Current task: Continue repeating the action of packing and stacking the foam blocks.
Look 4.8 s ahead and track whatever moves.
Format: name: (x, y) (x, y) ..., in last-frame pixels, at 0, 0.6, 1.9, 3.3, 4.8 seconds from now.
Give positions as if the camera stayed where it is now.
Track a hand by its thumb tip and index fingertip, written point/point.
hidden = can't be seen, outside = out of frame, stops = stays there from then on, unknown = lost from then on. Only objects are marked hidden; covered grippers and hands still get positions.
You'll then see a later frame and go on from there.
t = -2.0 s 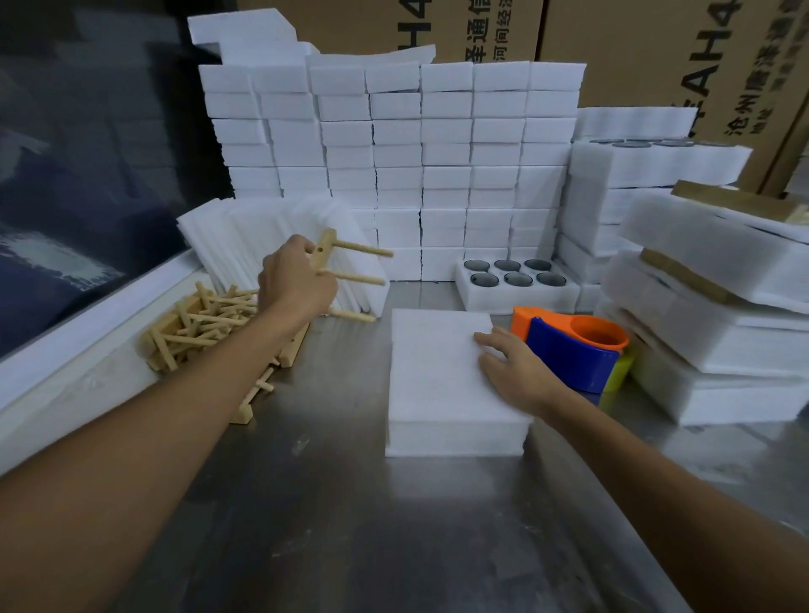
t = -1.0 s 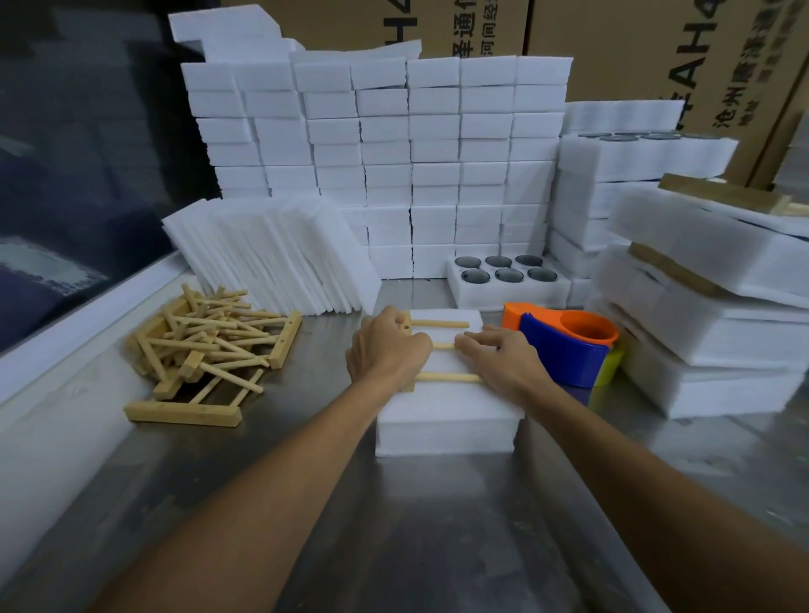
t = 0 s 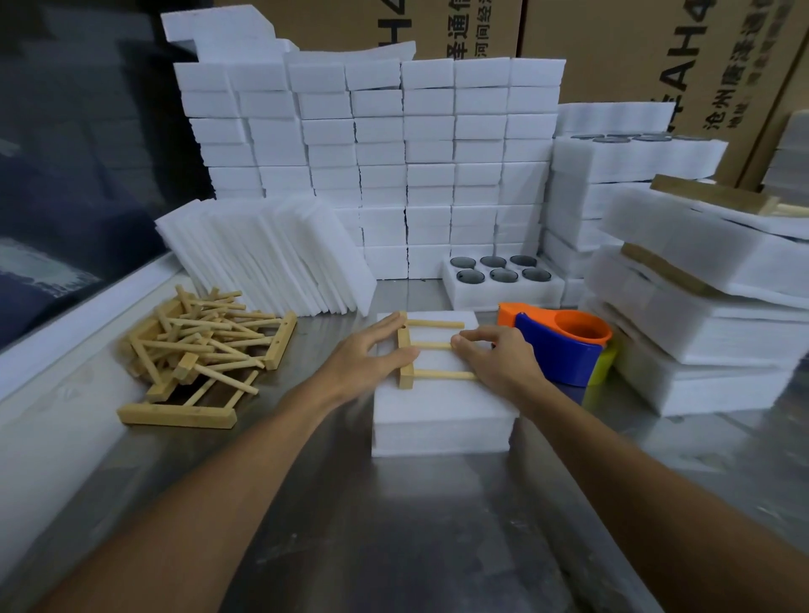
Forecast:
blue and orange tape dispenser: (559, 344) (549, 339) (456, 301) (457, 269) (526, 289)
left hand: (416, 349)/(406, 311) (418, 349)/(406, 312) (378, 248)/(390, 268) (374, 256)/(384, 253) (308, 271)/(311, 270)
right hand: (454, 332)/(457, 330) (527, 339)/(562, 344) (440, 236)/(456, 281) (430, 202)/(461, 251) (481, 230)/(527, 268)

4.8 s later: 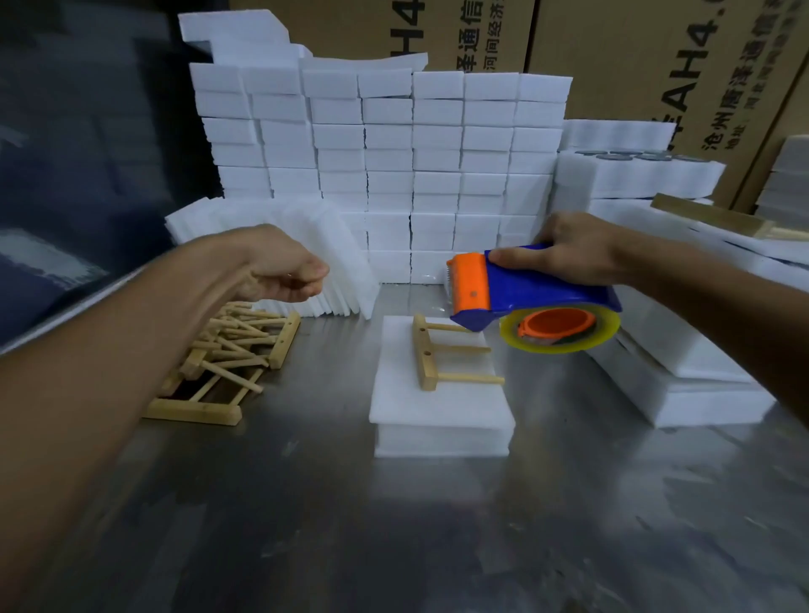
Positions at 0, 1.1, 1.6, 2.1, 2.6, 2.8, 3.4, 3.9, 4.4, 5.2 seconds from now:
blue and orange tape dispenser: (533, 301) (496, 331) (515, 330) (540, 336) (534, 332) (527, 336) (522, 347) (522, 347) (522, 345) (524, 322)
left hand: (319, 274)/(322, 273) (336, 373)/(343, 372) (340, 318)/(338, 313) (363, 325)/(365, 321) (348, 332)/(349, 328) (345, 339)/(343, 329) (360, 380)/(364, 382) (369, 380)/(376, 384) (464, 397)/(444, 326) (433, 382)/(429, 337)
right hand: (491, 242)/(532, 279) (438, 296)/(491, 291) (469, 287)/(514, 301) (492, 290)/(540, 304) (485, 287)/(533, 309) (477, 293)/(523, 313) (475, 310)/(514, 321) (467, 312)/(514, 324) (466, 312)/(514, 316) (470, 287)/(517, 294)

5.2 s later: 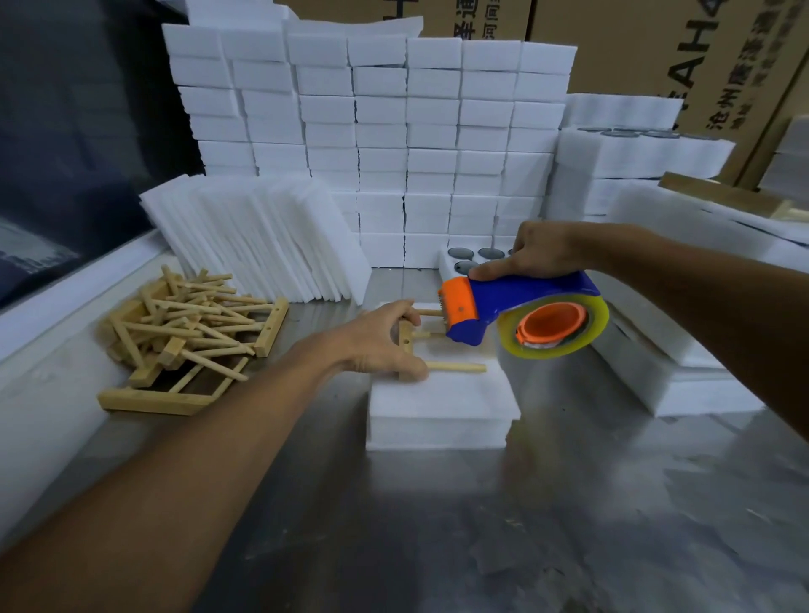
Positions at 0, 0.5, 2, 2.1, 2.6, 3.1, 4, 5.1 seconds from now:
blue and orange tape dispenser: (523, 308) (526, 303) (623, 307) (622, 307) (588, 345) (618, 313) (610, 314) (558, 340)
left hand: (427, 372)/(422, 324) (443, 361)/(414, 303) (441, 368)/(429, 326) stops
right hand: (466, 271)/(516, 279) (465, 269)/(519, 278) (558, 262)/(615, 280) (553, 268)/(611, 281) (523, 317)/(577, 311) (553, 272)/(613, 288) (528, 302)/(576, 267) (493, 343)/(519, 323)

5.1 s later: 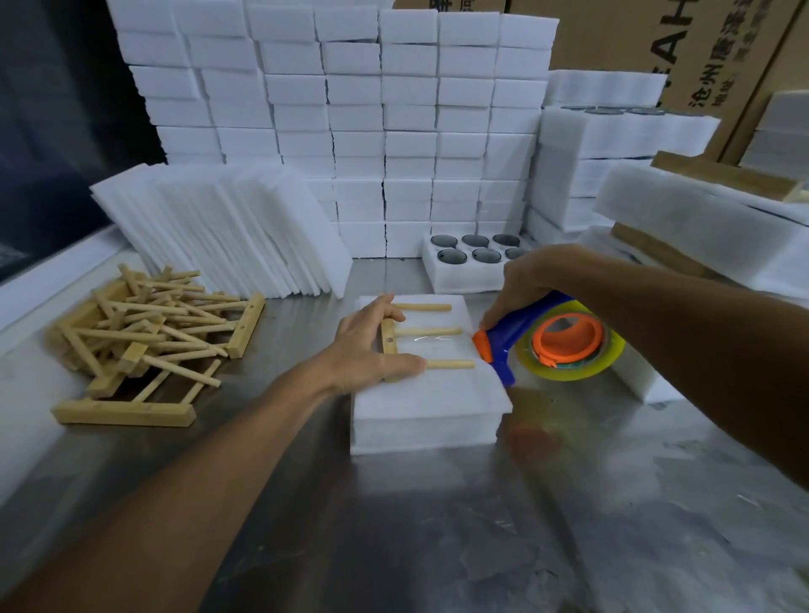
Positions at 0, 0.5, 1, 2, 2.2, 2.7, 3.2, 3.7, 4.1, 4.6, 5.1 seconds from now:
wooden rack with three pegs: (413, 334) (413, 334) (413, 334) (413, 334) (413, 334) (413, 334) (413, 334) (411, 331) (410, 331) (411, 330) (439, 322)
white foam block with cover sheet: (426, 373) (426, 373) (426, 373) (426, 373) (426, 373) (426, 373) (425, 371) (427, 372) (426, 372) (427, 372) (463, 370)
blue and orange tape dispenser: (546, 336) (534, 338) (561, 323) (544, 329) stops
left hand: (422, 367)/(412, 322) (422, 367)/(408, 322) (421, 368)/(408, 323) (422, 367)/(409, 320) (422, 368)/(410, 319) (428, 363)/(402, 300) (385, 345)/(372, 328) (389, 345)/(350, 331) (391, 343)/(351, 329) (393, 346)/(356, 330) (416, 347)/(415, 324)
right hand: (478, 336)/(505, 314) (478, 338)/(500, 311) (495, 297)/(535, 275) (475, 289)/(492, 278) (436, 330)/(446, 341) (466, 316)/(462, 335) (468, 342)/(466, 339) (465, 344)/(454, 347) (464, 337)/(470, 347) (463, 344)/(462, 349) (498, 333)/(485, 328)

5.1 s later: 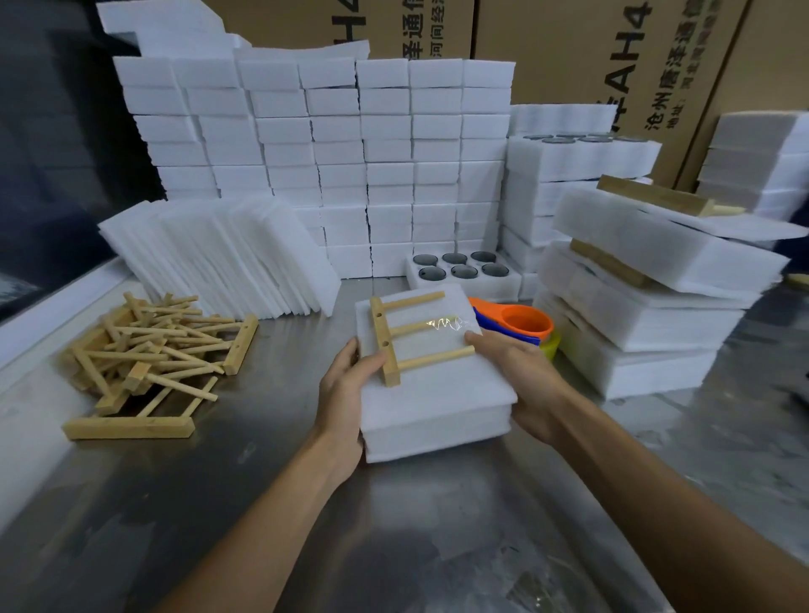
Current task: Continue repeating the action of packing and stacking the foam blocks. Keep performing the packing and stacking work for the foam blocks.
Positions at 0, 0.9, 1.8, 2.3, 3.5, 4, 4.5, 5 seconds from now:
wooden rack with three pegs: (410, 330) (508, 280) (498, 379) (386, 374) (79, 469) (75, 459) stops
white foam block with cover sheet: (431, 372) (529, 336) (491, 434) (386, 416) (100, 501) (97, 493) (118, 481) (118, 481)
left hand: (390, 353)/(390, 333) (471, 298)/(465, 306) (432, 389)/(445, 398) (373, 390)/(379, 405) (32, 501)/outside (27, 499)/outside (105, 457)/(47, 420) (367, 385)/(361, 372)
right hand: (463, 338)/(453, 334) (597, 305)/(560, 297) (552, 403)/(549, 394) (437, 366)/(449, 351) (170, 399)/(196, 413) (201, 372)/(209, 381) (269, 373)/(276, 392) (418, 333)/(421, 331)

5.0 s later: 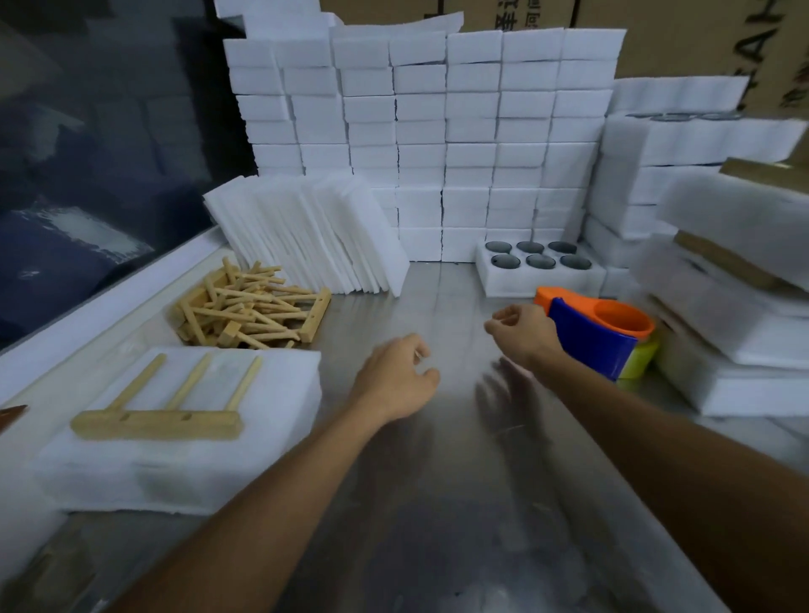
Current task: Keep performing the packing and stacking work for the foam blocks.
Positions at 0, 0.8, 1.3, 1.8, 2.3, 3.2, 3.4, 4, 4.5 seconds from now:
foam tray with six glass cups: (537, 264) (538, 262) (508, 271) (473, 306) (470, 334) (464, 359) (464, 361) (463, 353) (463, 353)
left hand: (436, 368)/(430, 354) (456, 341)/(435, 332) (441, 328)/(423, 316) (406, 300)/(403, 302) (429, 328)/(432, 312) (415, 332)/(416, 329) (414, 334)/(414, 332) (377, 291)/(378, 295) (400, 279)/(381, 288)
right hand: (489, 322)/(493, 320) (486, 286)/(495, 275) (467, 290)/(481, 289) (481, 320)/(482, 330) (509, 345)/(508, 344) (515, 338)/(518, 344) (513, 347)/(518, 338) (515, 337)/(515, 331) (529, 322)/(518, 341)

